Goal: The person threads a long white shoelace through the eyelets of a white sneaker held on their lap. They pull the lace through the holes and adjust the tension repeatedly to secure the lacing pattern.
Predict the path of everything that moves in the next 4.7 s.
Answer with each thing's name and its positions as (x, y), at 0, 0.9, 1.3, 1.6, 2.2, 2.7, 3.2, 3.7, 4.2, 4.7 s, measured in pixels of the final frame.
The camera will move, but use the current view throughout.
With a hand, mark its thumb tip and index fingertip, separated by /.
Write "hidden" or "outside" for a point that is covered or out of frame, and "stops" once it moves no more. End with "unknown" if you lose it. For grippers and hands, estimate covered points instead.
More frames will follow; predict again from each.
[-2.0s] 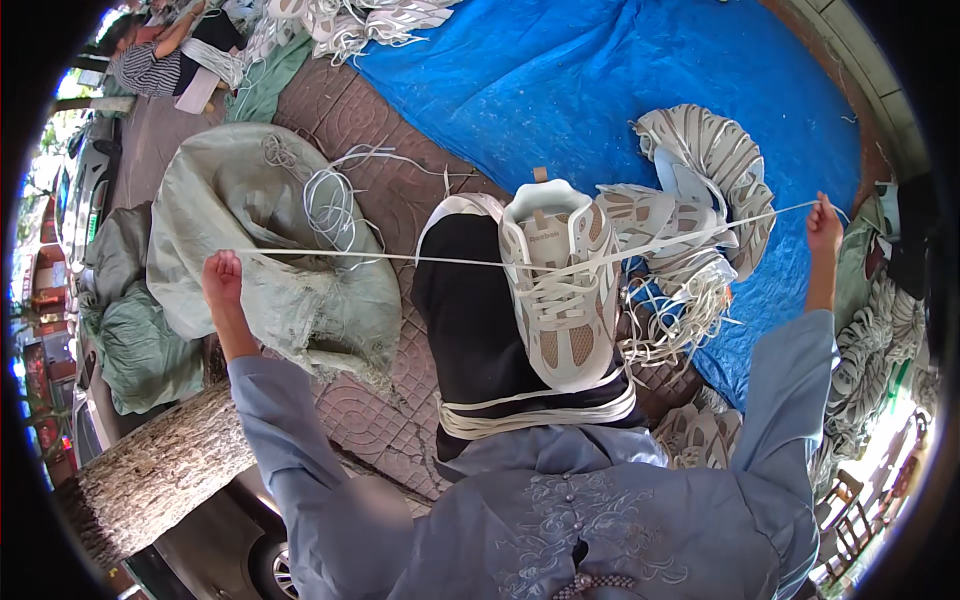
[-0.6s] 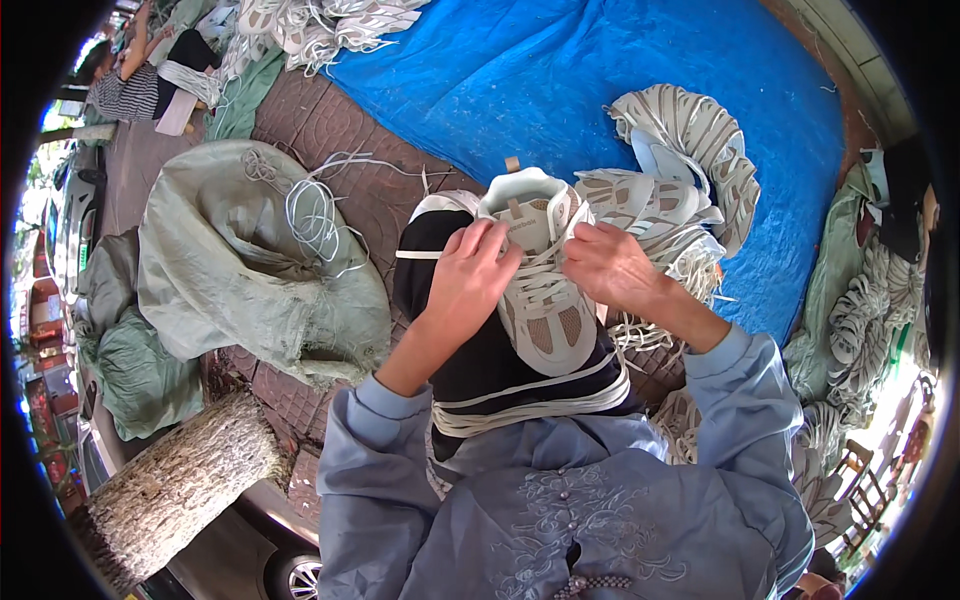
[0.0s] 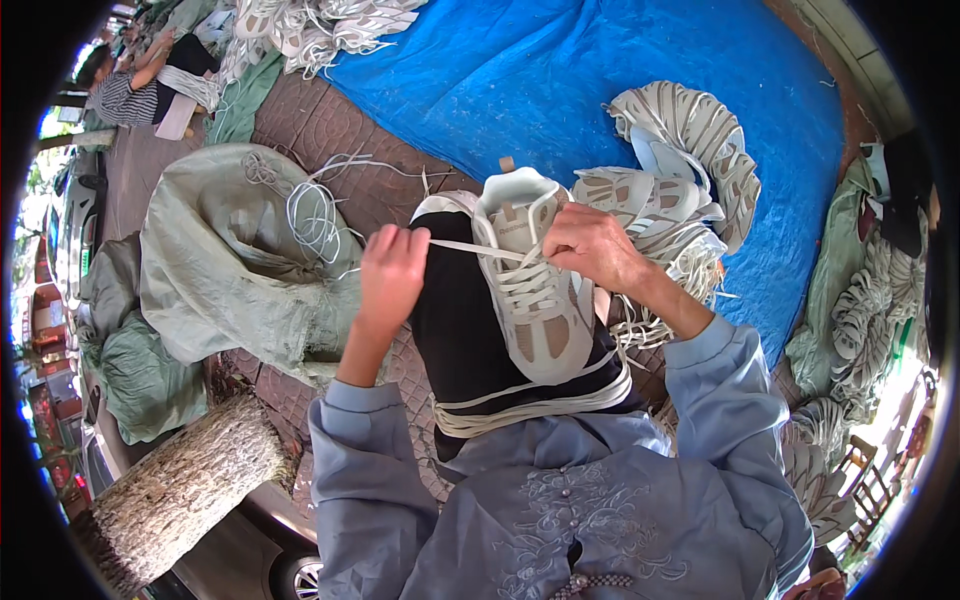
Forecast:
white and beige sneaker upper: (533, 277) (549, 270) (545, 269) (553, 264) (549, 264) (549, 264) (536, 272) (539, 272) stops
long white shoelace: (526, 267) (557, 254) (523, 238) (512, 263) (541, 265) (538, 266) (530, 267) (533, 267) (533, 277) (531, 282)
left hand: (420, 247)/(422, 240) (545, 250)/(540, 238) (500, 223)/(519, 224) (403, 172)/(435, 165) (216, 296)/(214, 295) (173, 320)/(176, 316) (502, 262)/(511, 260) (512, 247)/(516, 239) (499, 261)/(504, 255) (510, 266)/(510, 264)
right hand: (560, 255)/(560, 251) (599, 228)/(604, 225) (530, 277)/(523, 255) (580, 237)/(574, 237) (810, 204)/(801, 202) (838, 206)/(834, 189) (552, 270)/(546, 260) (544, 254)/(540, 252) (548, 251)/(554, 250) (554, 264)/(552, 261)

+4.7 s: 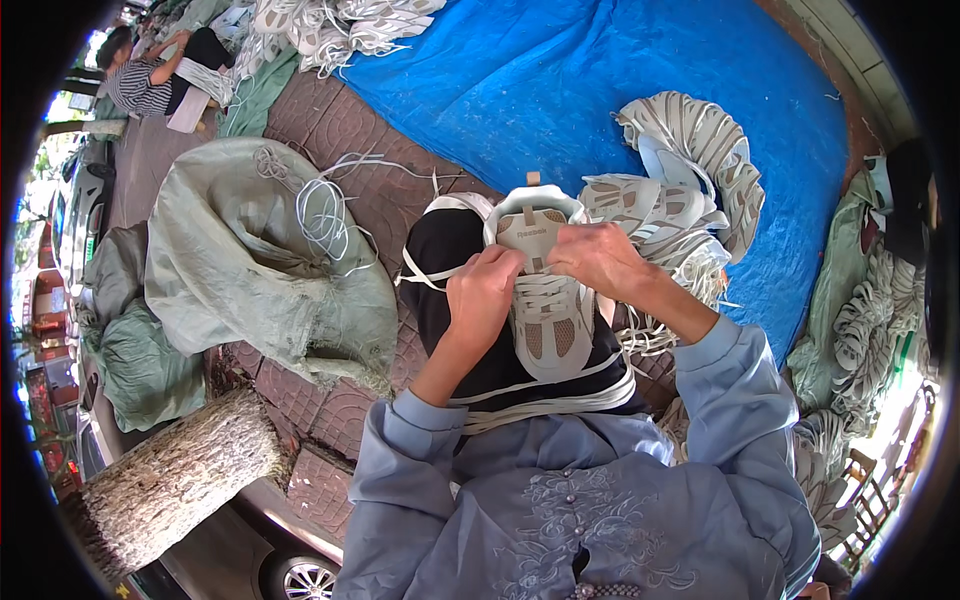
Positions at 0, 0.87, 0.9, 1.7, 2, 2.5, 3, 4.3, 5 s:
long white shoelace: (538, 280) (538, 284) (539, 284) (535, 283) (523, 294) (533, 290) (531, 289) (533, 293) (538, 287)
left hand: (518, 264)/(518, 261) (518, 268)/(518, 262) (517, 268)/(518, 263) (511, 268)/(512, 262) (500, 278)/(504, 268) (517, 269)/(519, 269) (506, 270)/(507, 266) (503, 281)/(514, 273) (519, 285)/(522, 266)
right hand: (561, 263)/(559, 260) (556, 263)/(561, 260) (555, 261)/(560, 259) (552, 258)/(549, 258) (534, 273)/(533, 272) (544, 265)/(540, 253) (541, 271)/(538, 257) (537, 280)/(539, 272) (553, 260)/(550, 250)

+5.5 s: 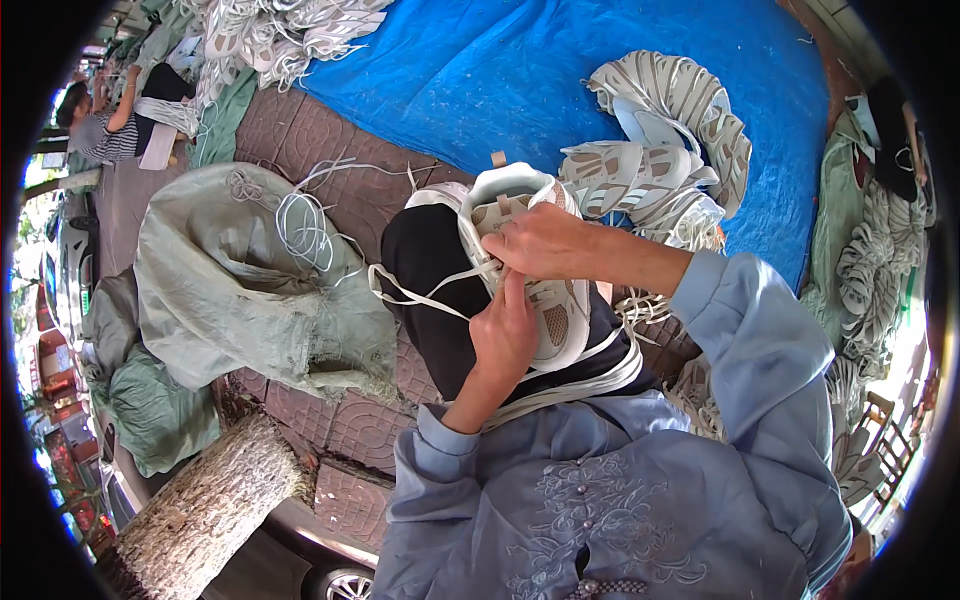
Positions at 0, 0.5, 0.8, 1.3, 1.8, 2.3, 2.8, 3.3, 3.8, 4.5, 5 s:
long white shoelace: (498, 270) (511, 274) (520, 273) (535, 266) (536, 263) (536, 268) (531, 251) (531, 251) (526, 248) (528, 256) (528, 259)
left hand: (522, 293)/(517, 266) (553, 332)/(560, 306) (503, 273)/(504, 251) (511, 264)/(507, 250) (509, 259)/(502, 248) (500, 256)/(498, 249) (228, 274)/(228, 269) (113, 365)/(112, 367) (242, 294)/(236, 271) (482, 256)/(484, 247) (485, 254)/(487, 246)
right hand: (513, 259)/(510, 243) (529, 252)/(518, 239) (519, 240)/(509, 229) (544, 220)/(530, 208) (549, 221)/(538, 213) (551, 230)/(552, 222) (678, 123)/(677, 118) (814, 75)/(803, 61) (782, 124)/(774, 110) (552, 220)/(549, 224) (564, 197)/(551, 192)

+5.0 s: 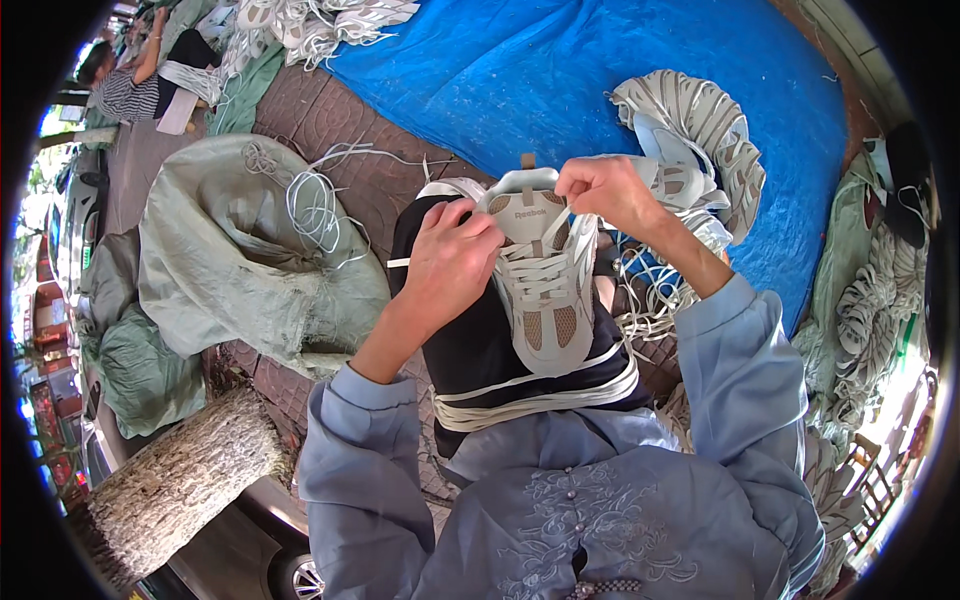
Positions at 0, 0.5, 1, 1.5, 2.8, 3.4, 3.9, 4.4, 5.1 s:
long white shoelace: (535, 259) (558, 268) (556, 279) (534, 273) (537, 267) (534, 262) stops
left hand: (493, 250)/(496, 242) (539, 259)/(543, 250) (544, 254)/(547, 255) (509, 247)/(514, 238) (508, 245)/(502, 241) (475, 252)/(474, 242) (383, 270)/(385, 268) (261, 238)/(272, 224) (177, 300)/(180, 294)
right hand: (577, 202)/(565, 196) (575, 221)/(555, 195) (573, 222)/(557, 198) (555, 257)/(554, 260) (576, 252)/(572, 229) (612, 232)/(599, 189) (648, 203)/(643, 198) (645, 141)/(613, 130) (848, 180)/(840, 164)

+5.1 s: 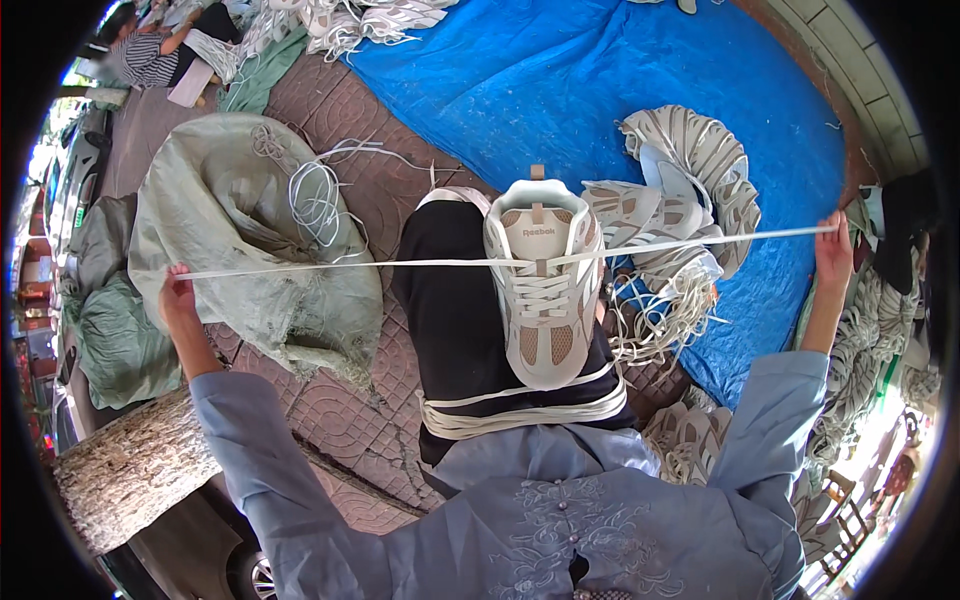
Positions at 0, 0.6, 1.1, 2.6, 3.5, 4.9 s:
left hand: (167, 269)/(171, 263) (410, 221)/(413, 213) (498, 266)/(496, 267) (547, 254)/(549, 256) (547, 259)/(553, 264) (279, 203)/(289, 176)
right hand: (844, 227)/(838, 211) (691, 213)/(681, 206) (533, 278)/(530, 275) (580, 283)/(579, 279) (568, 277)/(579, 276) (746, 175)/(731, 169)

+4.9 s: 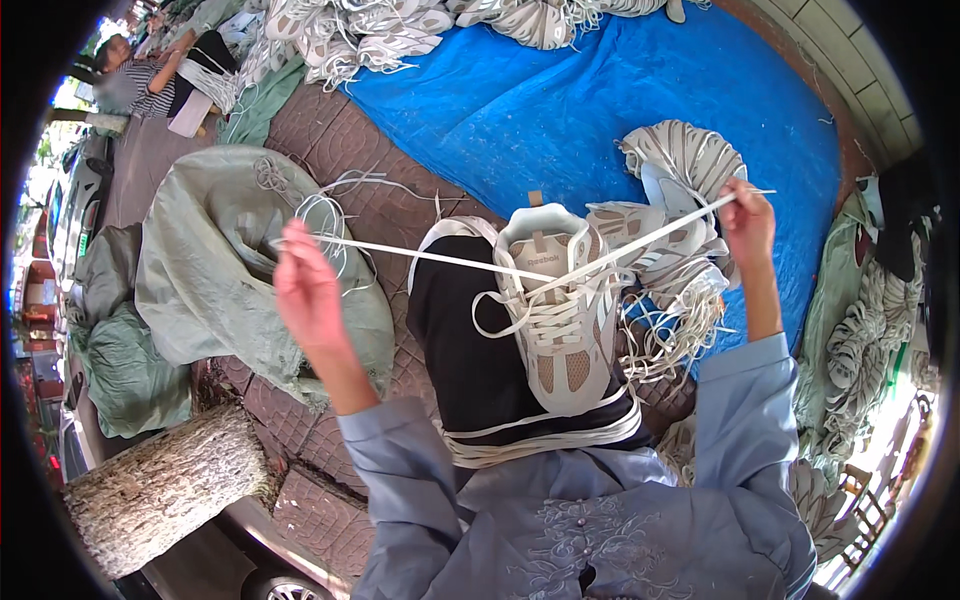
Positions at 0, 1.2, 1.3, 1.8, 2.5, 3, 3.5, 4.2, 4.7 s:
left hand: (286, 246)/(294, 219) (512, 299)/(506, 295) (503, 301)/(496, 298) (494, 296)/(490, 292) (497, 275)/(505, 272) (511, 278)/(512, 273) (515, 281)/(515, 276) (571, 312)/(572, 299) (450, 284)/(448, 262)
right hand: (741, 186)/(726, 182) (743, 184)/(729, 184) (751, 178)/(737, 177) (820, 161)/(813, 158) (789, 175)/(774, 175) (593, 299)/(608, 285) (599, 283)/(600, 292) (605, 297)/(599, 295) (666, 260)/(655, 250)

